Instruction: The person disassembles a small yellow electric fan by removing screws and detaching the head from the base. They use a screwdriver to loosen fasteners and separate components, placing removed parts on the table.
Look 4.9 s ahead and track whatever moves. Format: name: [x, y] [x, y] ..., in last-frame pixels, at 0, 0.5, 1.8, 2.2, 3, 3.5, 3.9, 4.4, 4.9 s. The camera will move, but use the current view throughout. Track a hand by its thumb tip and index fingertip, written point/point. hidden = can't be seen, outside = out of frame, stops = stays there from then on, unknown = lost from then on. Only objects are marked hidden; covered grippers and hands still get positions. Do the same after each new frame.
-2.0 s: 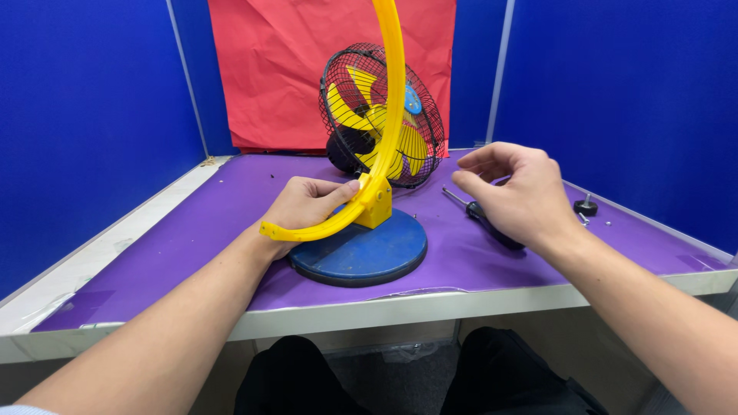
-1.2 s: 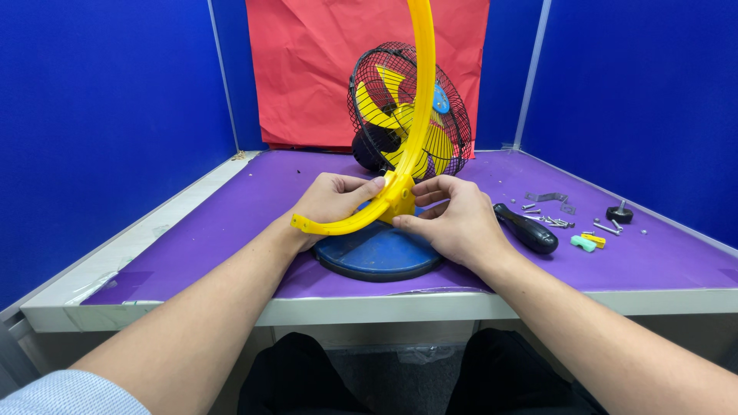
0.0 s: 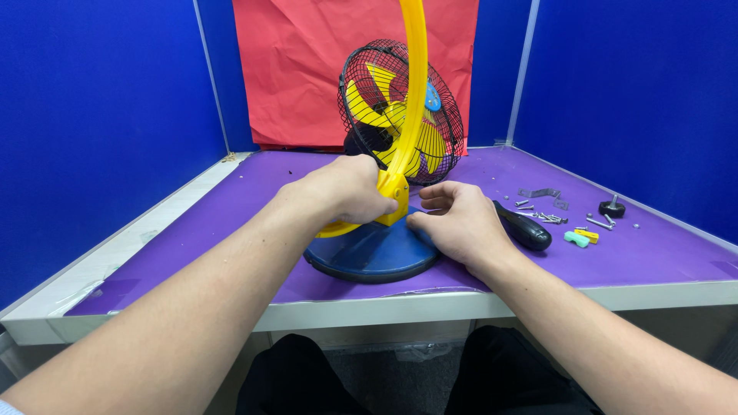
fan stand with curved yellow arm and round blue base: [392, 198] [370, 205] [348, 208] [323, 211] [307, 201] [310, 202] [302, 198] [292, 199] [283, 200]
black-handled screwdriver: [509, 219] [509, 219] [509, 219] [509, 219] [491, 211] [468, 201] [449, 204] [381, 230] [391, 226]
left hand: [391, 213]/[371, 197] [357, 210]/[365, 183] [358, 227]/[343, 184] [327, 226]/[346, 189] [317, 220]/[313, 176] [324, 218]/[302, 182] [311, 212]/[292, 171] [295, 208]/[277, 168] [285, 207]/[274, 167]
right hand: [411, 223]/[425, 197] [410, 215]/[416, 194] [401, 222]/[406, 210] [400, 222]/[405, 209] [489, 223]/[490, 204] [476, 208]/[471, 192] [452, 230]/[453, 198] [396, 232]/[385, 223] [403, 236]/[391, 220]

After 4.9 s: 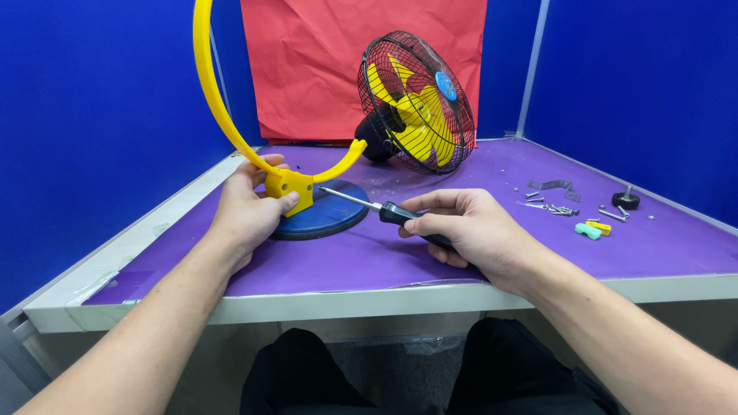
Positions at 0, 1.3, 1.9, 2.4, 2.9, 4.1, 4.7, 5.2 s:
black-handled screwdriver: [400, 216] [363, 215] [363, 212] [365, 216] [362, 216] [358, 211] [360, 209] [364, 213]
right hand: [412, 226]/[399, 211] [381, 203]/[372, 219] [384, 196]/[373, 215] [382, 199]/[375, 216] [365, 219]/[374, 213] [374, 209]/[378, 223] [380, 202]/[381, 220] [376, 225]/[366, 208]

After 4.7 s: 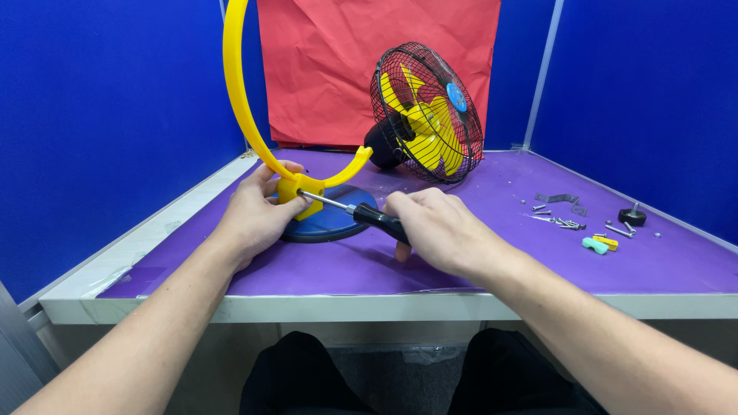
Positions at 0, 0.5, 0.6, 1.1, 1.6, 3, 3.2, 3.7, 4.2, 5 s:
right hand: [392, 211]/[391, 228] [387, 233]/[377, 216] [386, 237]/[378, 215] [402, 216]/[397, 216] [402, 219]/[396, 212] [384, 243]/[393, 211] [398, 212]/[393, 212] [386, 239]/[398, 212] [403, 219]/[403, 213] [402, 214]/[405, 211]

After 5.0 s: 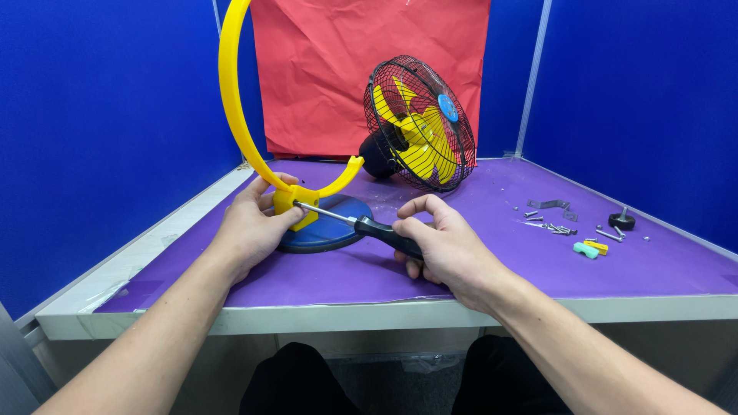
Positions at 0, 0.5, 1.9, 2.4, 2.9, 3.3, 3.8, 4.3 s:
left hand: [301, 212]/[294, 184] [302, 212]/[294, 184] [290, 185]/[272, 178] [291, 183]/[266, 180] [287, 186]/[271, 183] [287, 210]/[274, 176] [295, 217]/[278, 185] [276, 216]/[278, 185]
right hand: [395, 223]/[397, 220] [397, 226]/[393, 217] [382, 235]/[384, 242] [373, 247]/[378, 226] [381, 238]/[385, 229] [383, 229]/[388, 235] [382, 232]/[388, 229] [378, 237]/[384, 219]

